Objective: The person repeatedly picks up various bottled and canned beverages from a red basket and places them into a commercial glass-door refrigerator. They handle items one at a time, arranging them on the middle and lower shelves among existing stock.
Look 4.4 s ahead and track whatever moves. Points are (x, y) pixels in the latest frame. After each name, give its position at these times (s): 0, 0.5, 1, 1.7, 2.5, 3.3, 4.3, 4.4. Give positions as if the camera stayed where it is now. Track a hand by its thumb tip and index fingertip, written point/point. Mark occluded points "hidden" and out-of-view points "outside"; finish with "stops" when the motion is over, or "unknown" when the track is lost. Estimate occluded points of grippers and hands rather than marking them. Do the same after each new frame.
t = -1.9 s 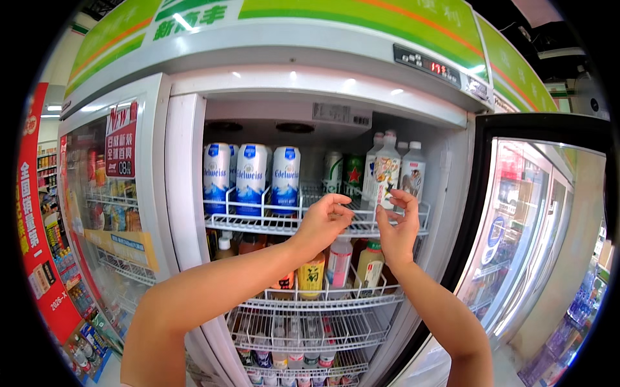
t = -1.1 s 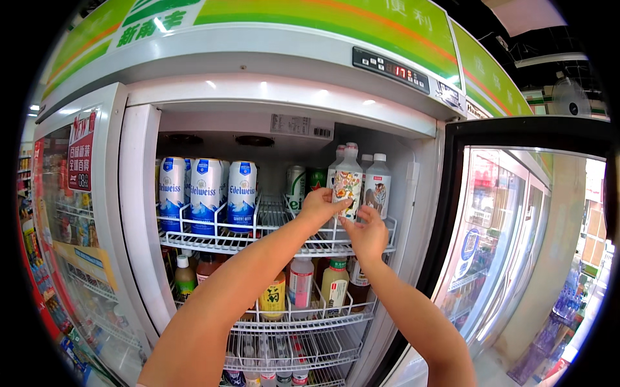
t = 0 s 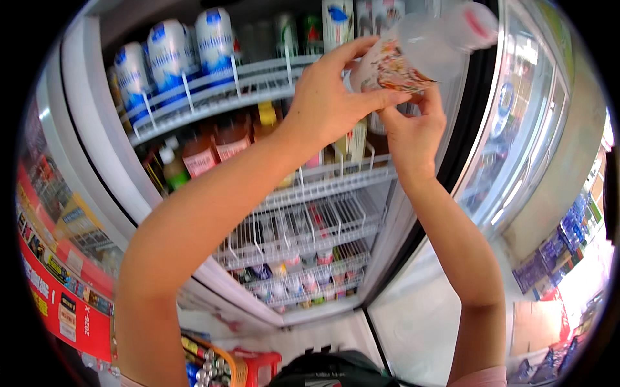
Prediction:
clear bottle with colorful illustrated label: (405, 60) (372, 233) (358, 254) (343, 242) (338, 222) stops
clear bottle with blue bird label: outside outside outside outside outside outside (342, 9) (347, 8)
left hand: (393, 100)/(371, 45) (369, 254)/(361, 219) (351, 284)/(344, 260) (344, 280)/(336, 255) (337, 275)/(337, 253) (322, 24)/(306, 14) (352, 34)/(328, 27) (352, 36)/(327, 24)
right hand: (376, 97)/(400, 75) (362, 250)/(374, 235) (350, 265)/(360, 253) (338, 254)/(347, 239) (341, 270)/(349, 255) (343, 33)/(360, 3) (342, 48)/(372, 27) (345, 47)/(372, 25)

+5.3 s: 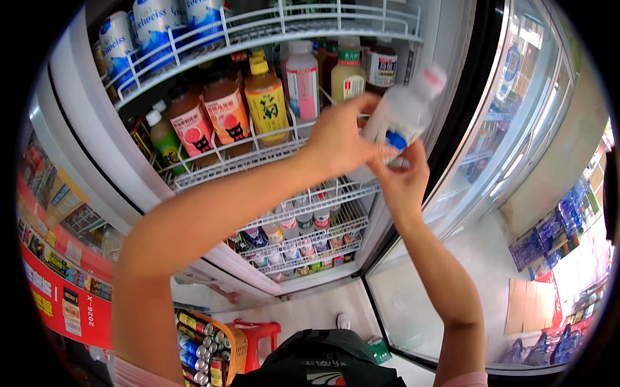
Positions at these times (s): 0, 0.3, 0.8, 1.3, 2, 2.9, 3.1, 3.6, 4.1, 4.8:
clear bottle with blue bird label: (399, 121) (370, 209) (348, 214) (341, 212) (336, 210) stops
white-capped clear bottle with animal label: outside outside outside outside outside outside outside outside outside (385, 206)
left hand: (392, 152)/(383, 112) (364, 228)/(361, 200) (348, 246)/(340, 223) (342, 243)/(332, 221) (338, 236)/(330, 221) outside (389, 2)/outside outside (411, 10)/outside (378, 229)/(371, 196)
right hand: (367, 153)/(395, 130) (358, 229)/(370, 213) (341, 223)/(352, 214) (334, 222)/(345, 209) (342, 233)/(347, 225) outside outside outside outside (369, 223)/(385, 205)

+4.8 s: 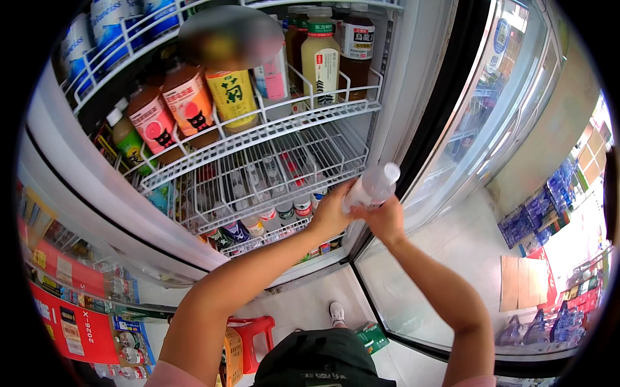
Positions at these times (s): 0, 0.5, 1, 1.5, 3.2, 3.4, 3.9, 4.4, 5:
white-capped clear bottle with animal label: (369, 191) (346, 202) (337, 194) (331, 190) hidden hidden hidden hidden hidden
left hand: (363, 216)/(354, 180) (341, 233)/(332, 200) (335, 229)/(329, 198) (334, 231)/(329, 203) outside outside outside outside outside
right hand: (353, 210)/(369, 189) (335, 207)/(350, 196) (329, 198)/(344, 188) (329, 205)/(341, 188) outside outside outside outside outside

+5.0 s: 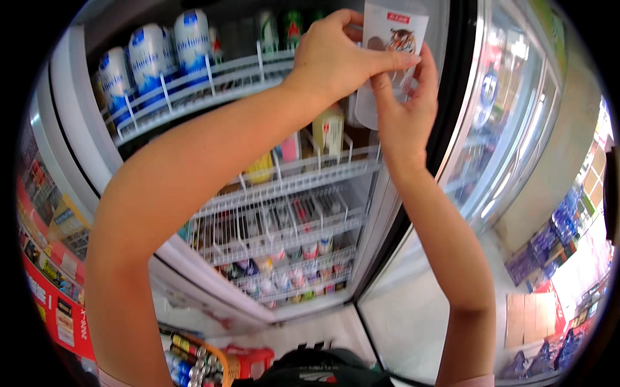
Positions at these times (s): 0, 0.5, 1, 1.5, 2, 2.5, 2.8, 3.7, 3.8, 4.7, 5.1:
white-capped clear bottle with tiger label: (391, 56) (370, 227) (355, 241) (349, 239) (341, 234) (339, 237) (339, 237) (339, 237) (339, 237) (339, 237) hidden
dark oolong tea bottle: (356, 124) (356, 124) (356, 124) (356, 124) (356, 124) (356, 124) (356, 124) (356, 117) (353, 111) (374, 124) (376, 191)
left hand: (403, 66)/(372, 33) (370, 246)/(360, 217) (345, 264)/(341, 244) (335, 266)/(336, 243) (332, 270)/(331, 245) (330, 270)/(328, 247) (323, 280)/(327, 278) (356, 138)/(336, 107) (359, 135)/(336, 101) (365, 152)/(351, 113) (366, 218)/(359, 184)
right hand: (372, 74)/(419, 48) (356, 246)/(372, 228) (345, 251)/(355, 246) (338, 247)/(350, 239) (335, 243)/(347, 231) (335, 252)/(346, 237) (323, 278)/(324, 271) (358, 96)/(375, 84) (350, 94)/(369, 83) (369, 133)/(391, 104) (371, 202)/(392, 175)

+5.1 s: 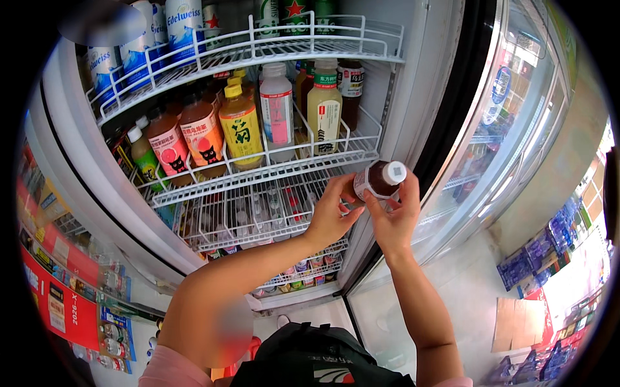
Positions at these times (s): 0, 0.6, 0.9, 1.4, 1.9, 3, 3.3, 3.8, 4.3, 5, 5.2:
dark oolong tea bottle: (374, 183) (350, 183) (344, 178) (336, 176) (339, 179) (339, 179) (339, 179) (339, 179) (339, 179) (339, 179) hidden
dark oolong tea bottle: (350, 92) (350, 92) (350, 92) (350, 92) (350, 92) (348, 97) (344, 97) (351, 94) (401, 150) (354, 183) (349, 182)
left hand: (362, 211)/(356, 174) (344, 201)/(335, 170) (343, 186)/(337, 174) (337, 180)/(326, 169) (344, 197)/(333, 182) (356, 121)/(340, 79) (355, 121)/(342, 75) (348, 133)/(334, 89) (385, 174)/(380, 129) (348, 200)/(342, 178) (347, 199)/(338, 178)
right hand: (368, 194)/(393, 166) (345, 188)/(360, 168) (342, 175)/(361, 159) (337, 181)/(338, 173) (345, 201)/(351, 191) (345, 80)/(362, 71) (341, 83)/(359, 66) (341, 102)/(363, 79) (385, 160)/(421, 132) (349, 190)/(372, 171) (345, 186)/(364, 167)

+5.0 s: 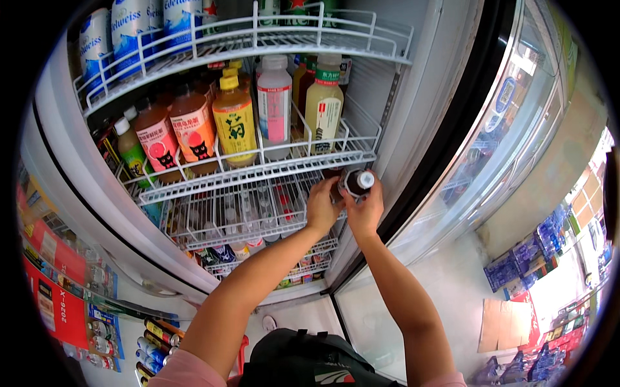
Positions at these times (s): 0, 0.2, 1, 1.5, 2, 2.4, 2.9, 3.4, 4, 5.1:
dark oolong tea bottle: (353, 186) (347, 183) (341, 175) stops
pale green tea bottle with green neck band: (324, 109) (324, 109) (324, 109) (324, 109) (324, 109) (325, 106) (334, 109) (358, 197) (318, 186) (309, 180)
left hand: (343, 201)/(337, 178) (341, 199)/(333, 178) (330, 195)/(325, 174) (327, 204)/(326, 181) (339, 133)/(325, 93) (325, 135)/(307, 97) (336, 141)/(316, 95) (345, 215)/(338, 177) (317, 200)/(308, 178) (315, 203)/(303, 185)
right hand: (345, 191)/(369, 173) (341, 186)/(361, 168) (333, 195)/(346, 188) (335, 190)/(349, 179) (344, 117)/(362, 102) (313, 104)/(334, 89) (322, 121)/(344, 91) (341, 217)/(370, 180) (313, 197)/(328, 174) (327, 210)/(331, 196)

